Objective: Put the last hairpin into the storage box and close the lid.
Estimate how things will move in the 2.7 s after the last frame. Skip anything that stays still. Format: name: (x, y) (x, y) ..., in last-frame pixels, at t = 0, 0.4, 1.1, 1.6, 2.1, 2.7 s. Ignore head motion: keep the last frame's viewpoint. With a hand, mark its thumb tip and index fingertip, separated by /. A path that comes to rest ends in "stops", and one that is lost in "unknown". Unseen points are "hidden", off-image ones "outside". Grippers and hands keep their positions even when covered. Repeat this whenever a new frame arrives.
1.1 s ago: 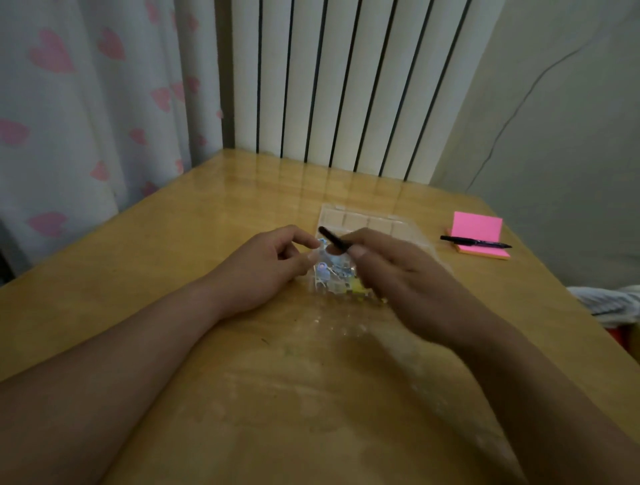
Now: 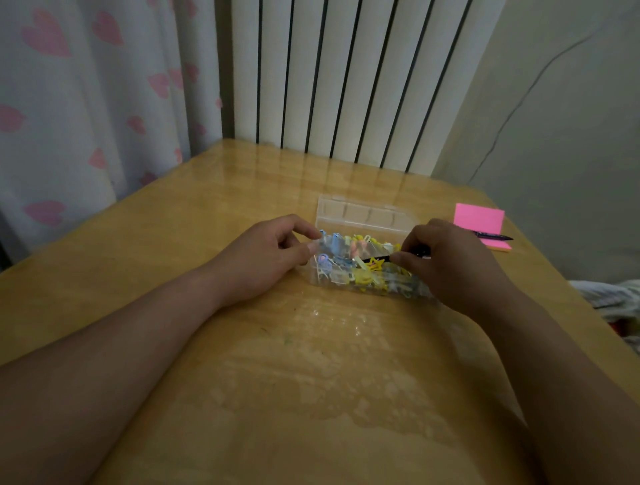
black hairpin: (394, 256) (403, 267) (403, 267) (403, 267) (403, 266) (297, 211)
clear plastic storage box with hinged lid: (369, 263) (369, 263) (369, 263) (379, 259) (385, 262) (274, 204)
left hand: (319, 245)/(322, 239) (321, 243)/(323, 239) (313, 203)/(310, 218) (325, 180)/(344, 187) (358, 273)/(343, 230) (243, 218)/(242, 180)
right hand: (394, 258)/(403, 258) (412, 239)/(423, 246) (424, 227)/(424, 224) (464, 211)/(447, 206) (428, 298)/(431, 259) (298, 226)/(312, 199)

